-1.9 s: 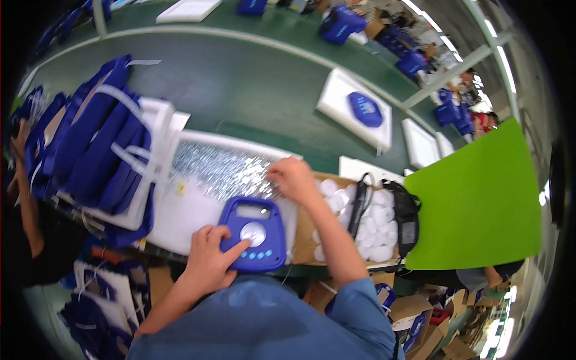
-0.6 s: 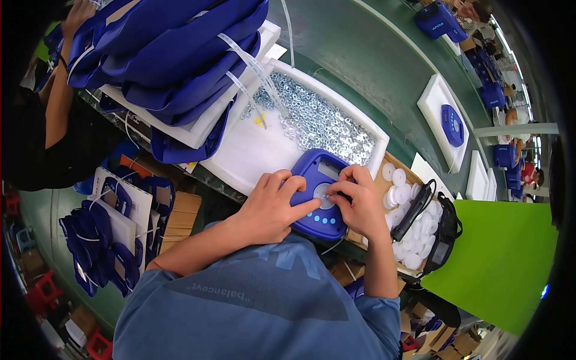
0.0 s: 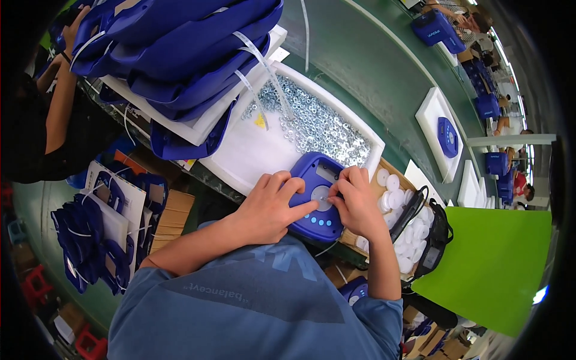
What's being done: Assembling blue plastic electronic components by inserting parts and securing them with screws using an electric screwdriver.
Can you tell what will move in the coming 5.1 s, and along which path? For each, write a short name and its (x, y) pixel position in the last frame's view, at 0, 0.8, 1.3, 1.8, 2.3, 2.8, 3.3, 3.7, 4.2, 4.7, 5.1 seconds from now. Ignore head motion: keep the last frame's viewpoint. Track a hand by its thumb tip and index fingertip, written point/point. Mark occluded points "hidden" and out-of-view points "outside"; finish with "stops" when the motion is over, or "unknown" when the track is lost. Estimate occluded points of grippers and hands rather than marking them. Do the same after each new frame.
black electric screwdriver: (407, 216) (407, 216) (407, 216) (407, 216) (407, 216) (407, 216) (401, 216) (440, 247) (414, 211) (393, 205) (393, 203)
small metal nut: hidden hidden (301, 105) (316, 132) (322, 197) stops
left hand: (284, 221)/(313, 205) (285, 220)/(315, 205) (286, 221)/(316, 205) (288, 220)/(316, 204) (284, 221)/(313, 206) (285, 222)/(316, 206) (274, 220)/(308, 205) (275, 222)/(308, 204) (283, 222)/(314, 206) (290, 219)/(315, 207) (295, 217)/(314, 205)
right hand: (332, 199)/(333, 193) (336, 197)/(334, 189) (307, 105)/(303, 99) (322, 136)/(322, 131) (327, 196)/(329, 188) (350, 195)/(351, 187) (395, 211)/(404, 220) (442, 244)/(443, 228) (376, 191)/(408, 170) (351, 185)/(379, 170) (351, 185)/(374, 179)

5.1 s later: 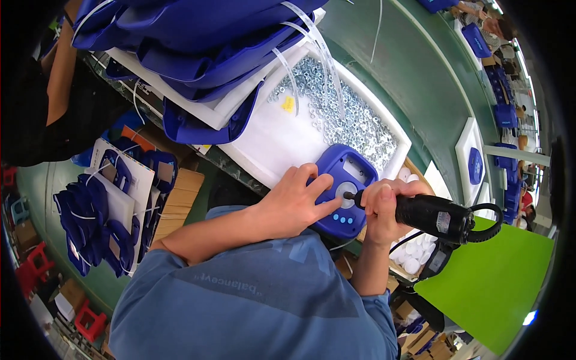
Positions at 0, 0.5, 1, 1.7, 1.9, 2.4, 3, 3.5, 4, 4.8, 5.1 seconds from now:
black electric screwdriver: (423, 213) (423, 214) (423, 214) (459, 235) (453, 241) (447, 252) (434, 264) (456, 242) (421, 203) (416, 211) (417, 210)
left hand: (316, 210)/(336, 200) (314, 209)/(337, 201) (315, 209)/(337, 201) (307, 208)/(337, 201) (304, 210)/(335, 200) (294, 209)/(334, 198) (285, 205)/(327, 192) (290, 209)/(331, 196) (314, 211)/(338, 201) (320, 214)/(337, 202) (319, 213)/(336, 203)
right hand: (381, 187)/(406, 184) (380, 186)/(410, 176) (379, 186)/(412, 175) (477, 223)/(470, 233) (471, 226)/(464, 239) (460, 232)/(457, 234) (430, 242)/(437, 227) (407, 191)/(442, 177) (384, 182)/(423, 159) (388, 194)/(421, 178) (387, 193)/(417, 180)

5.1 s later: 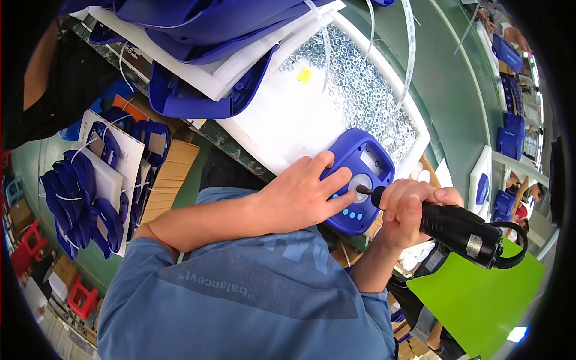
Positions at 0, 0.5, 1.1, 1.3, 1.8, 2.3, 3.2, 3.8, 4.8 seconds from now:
blue plastic casing: (360, 183) (358, 183) (355, 180) (354, 178) (353, 166) (377, 171) (411, 202) (481, 246) (471, 305)
black electric screwdriver: (443, 225) (443, 228) (452, 232) (429, 209) (435, 211) (428, 220) stops
left hand: (326, 204)/(347, 195) (325, 201)/(348, 193) (304, 202)/(347, 191) (315, 206)/(335, 154) (341, 171)/(324, 130) (357, 191)/(349, 139) (381, 222)/(391, 167) (487, 238)/(470, 205) (461, 268)/(476, 295)
right hand: (412, 199)/(445, 189) (408, 200)/(456, 177) (459, 223)/(457, 219) (425, 203)/(429, 206) (415, 202)/(428, 204) (373, 210)/(381, 190) (394, 238)/(412, 214) (454, 255)/(472, 264) (470, 274)/(480, 296)

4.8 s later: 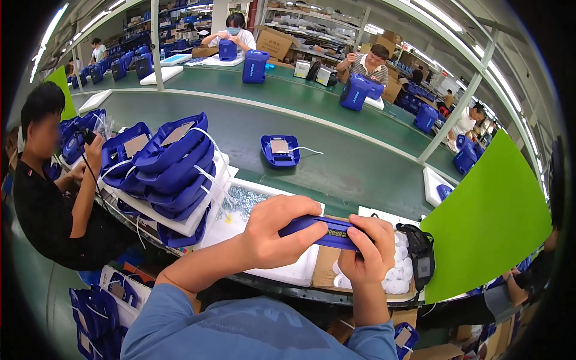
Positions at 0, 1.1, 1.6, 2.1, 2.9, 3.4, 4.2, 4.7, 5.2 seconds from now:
blue plastic casing: (326, 231) (351, 210) (393, 136) (373, 164) (368, 172) stops
blue plastic casing: (280, 150) (280, 150) (280, 150) (280, 150) (316, 150) (308, 153) (306, 242) (280, 249) (275, 253)
left hand: (312, 229)/(322, 225) (329, 216)/(347, 192) (366, 122)/(365, 126) (358, 157)/(356, 155) (303, 175)/(301, 167) (298, 172)/(299, 165) (313, 214)/(310, 219) (290, 240)/(287, 235) (289, 243)/(282, 233)
right hand: (349, 229)/(352, 226) (366, 211)/(370, 203) (378, 145)/(380, 138) (310, 272)/(315, 258) (302, 293)/(305, 286) (316, 275)/(318, 270) (347, 236)/(330, 240) (352, 264)/(352, 261) (346, 253)/(348, 250)

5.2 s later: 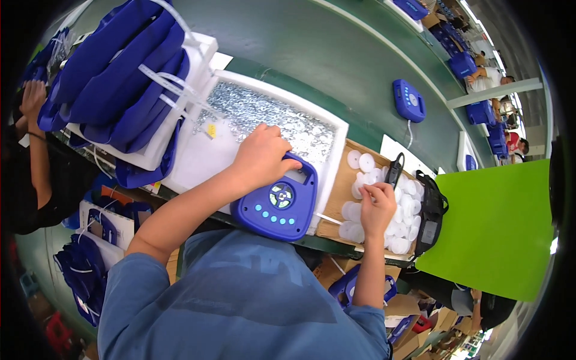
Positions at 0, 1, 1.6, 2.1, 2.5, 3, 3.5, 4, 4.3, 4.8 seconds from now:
white plastic disc: (369, 193) (285, 197) stops
small metal washer: hidden hidden hidden (319, 153) (323, 157) (286, 197) stops
left hand: (296, 168)/(288, 152) (261, 201)/(258, 168) (260, 235)/(279, 207) (254, 220)/(278, 206) stops
right hand: (361, 191)/(364, 189) (286, 211)/(297, 177) (299, 214)/(300, 193) (325, 154)/(323, 146) (327, 166)/(327, 159) (295, 196)/(298, 187) (302, 195)/(299, 189) (299, 193)/(294, 189) (296, 145)/(292, 139) (277, 114)/(274, 110)

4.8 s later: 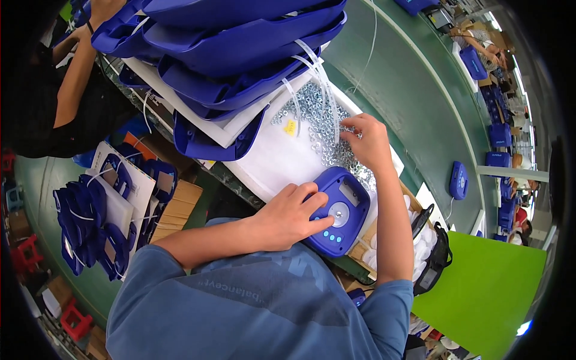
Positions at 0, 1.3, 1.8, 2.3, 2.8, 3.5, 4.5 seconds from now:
black electric screwdriver: (420, 222) (420, 222) (407, 232) (440, 273) (434, 274) (417, 222) (405, 232)
small metal nut: (341, 129) (346, 215) (354, 216) stops
left hand: (304, 227)/(328, 219) (306, 227)/(328, 220) (295, 224)/(321, 218) (298, 225)/(328, 220) (291, 227)/(326, 220) (309, 228)/(328, 220) (310, 229)/(328, 221)
right hand: (345, 131)/(343, 127) (343, 220)/(345, 215) (403, 231)/(410, 239) (442, 265)/(447, 256) (449, 274)/(450, 253) (391, 214)/(416, 196) (377, 215)/(402, 212)

